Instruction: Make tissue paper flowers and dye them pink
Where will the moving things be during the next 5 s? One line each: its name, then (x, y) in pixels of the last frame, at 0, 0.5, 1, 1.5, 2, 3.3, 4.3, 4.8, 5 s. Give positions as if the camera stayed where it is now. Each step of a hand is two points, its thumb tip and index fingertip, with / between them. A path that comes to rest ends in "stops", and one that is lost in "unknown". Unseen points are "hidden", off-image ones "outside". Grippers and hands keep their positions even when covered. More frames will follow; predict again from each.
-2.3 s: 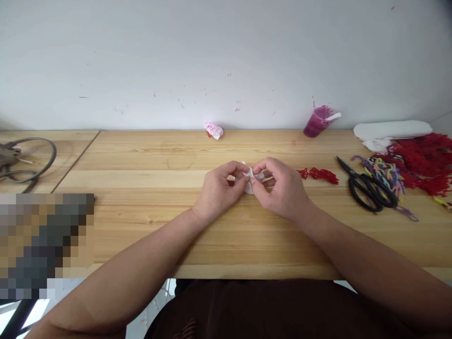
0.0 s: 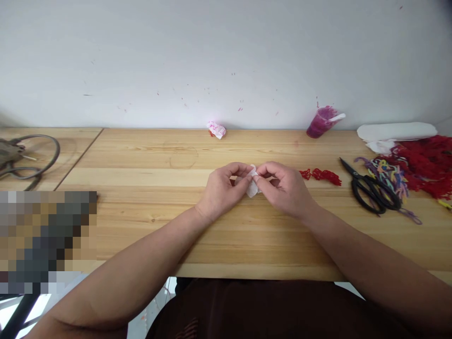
left hand: (254, 177)/(254, 174) (247, 179)/(250, 176) (252, 180)/(248, 183) (254, 177)/(245, 181) (253, 176)/(245, 180) (255, 176)/(245, 181) (257, 173)/(246, 179) (252, 177)/(244, 183) (252, 180)/(245, 184)

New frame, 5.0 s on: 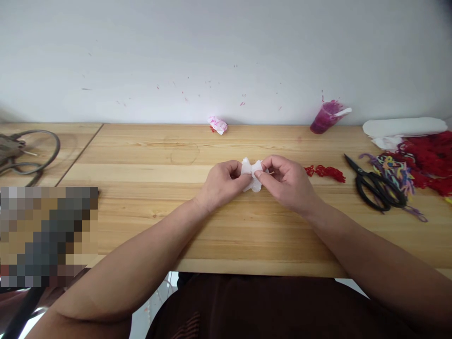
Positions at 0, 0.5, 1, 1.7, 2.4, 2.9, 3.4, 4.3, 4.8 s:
left hand: (254, 176)/(247, 180) (253, 176)/(246, 180) (256, 174)/(248, 182) (251, 175)/(244, 181) (252, 176)/(245, 180) (246, 170)/(245, 151) (253, 175)/(251, 156) (255, 172)/(249, 159) (257, 174)/(252, 160)
right hand: (254, 174)/(260, 176) (254, 174)/(256, 176) (253, 175)/(255, 176) (254, 178)/(256, 178) (254, 176)/(256, 177) (260, 169)/(266, 172) (264, 170)/(264, 168) (249, 180)/(256, 161) (257, 173)/(257, 166)

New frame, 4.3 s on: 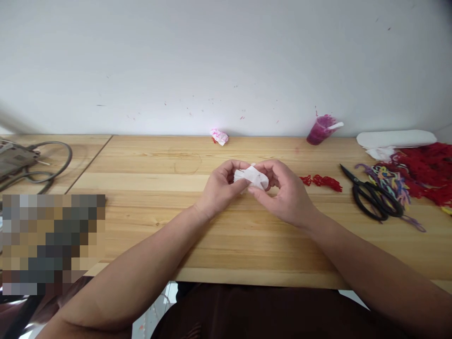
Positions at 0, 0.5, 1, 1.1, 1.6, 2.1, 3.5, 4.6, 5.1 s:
white tissue paper flower: (251, 177) (253, 180) (253, 180) (253, 180) (252, 181) (249, 179) (251, 187) (258, 171) (257, 171)
left hand: (253, 182)/(248, 169) (256, 184)/(251, 170) (256, 184)/(244, 170) (256, 184)/(247, 168) (254, 187)/(250, 183) (256, 183)/(251, 177) (253, 185)/(249, 180) (258, 185)/(257, 178) (261, 187)/(253, 181)
right hand: (249, 189)/(255, 171) (256, 183)/(255, 176) (260, 184)/(253, 177) (261, 182)/(253, 179) (256, 182)/(255, 183) (253, 183)/(254, 177) (253, 183)/(257, 185) (258, 173)/(262, 175) (259, 172)/(265, 169)

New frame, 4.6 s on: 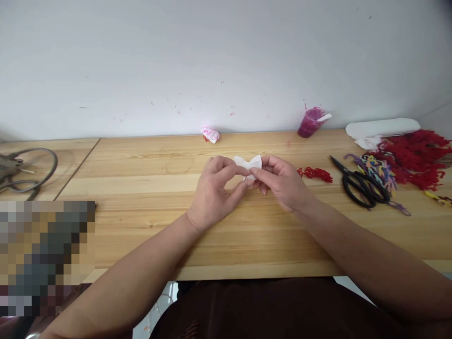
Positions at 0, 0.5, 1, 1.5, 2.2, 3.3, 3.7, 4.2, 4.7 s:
white tissue paper flower: (249, 167) (249, 167) (248, 167) (248, 168) (247, 166) (252, 188) (250, 178) stops
left hand: (249, 181)/(248, 174) (253, 183)/(245, 177) (247, 179)/(242, 174) (242, 175)/(244, 176) (247, 179)/(242, 175) (248, 178)/(244, 179) (247, 174)/(243, 180) (249, 177)/(251, 179) (247, 181)/(250, 179)
right hand: (249, 169)/(253, 170) (250, 167)/(256, 165) (250, 167)/(256, 164) (249, 167)/(255, 165) (246, 168)/(255, 169) (246, 173)/(247, 179) (260, 162)/(260, 162) (249, 178)/(248, 177) (249, 179)/(248, 177)

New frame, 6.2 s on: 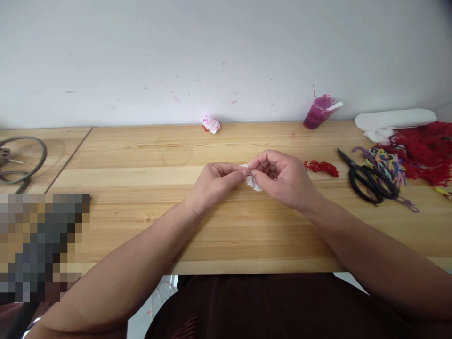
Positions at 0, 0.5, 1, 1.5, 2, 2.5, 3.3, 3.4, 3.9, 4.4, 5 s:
left hand: (251, 171)/(249, 179) (247, 167)/(246, 170) (247, 168)/(246, 172) (247, 167)/(244, 172) (248, 171)/(243, 175) stops
right hand: (250, 176)/(251, 171) (248, 173)/(252, 172) (251, 169)/(257, 172) (250, 169)/(256, 173) (248, 169)/(254, 174) (248, 173)/(250, 177) (248, 173)/(252, 176) (248, 172)/(251, 175) (248, 172)/(251, 176) (247, 172)/(251, 175) (246, 178)/(248, 182)

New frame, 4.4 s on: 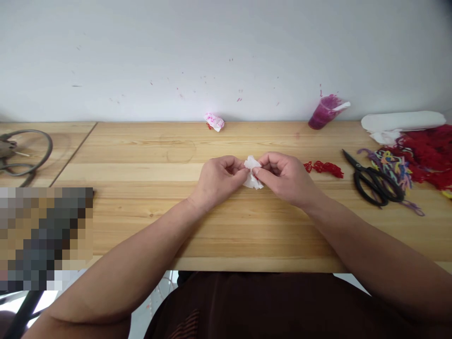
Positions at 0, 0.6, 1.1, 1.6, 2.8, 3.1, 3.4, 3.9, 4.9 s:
white tissue paper flower: (252, 172) (249, 179) (250, 177) (250, 184) (252, 171) (250, 170) (252, 173) (250, 172) (251, 169)

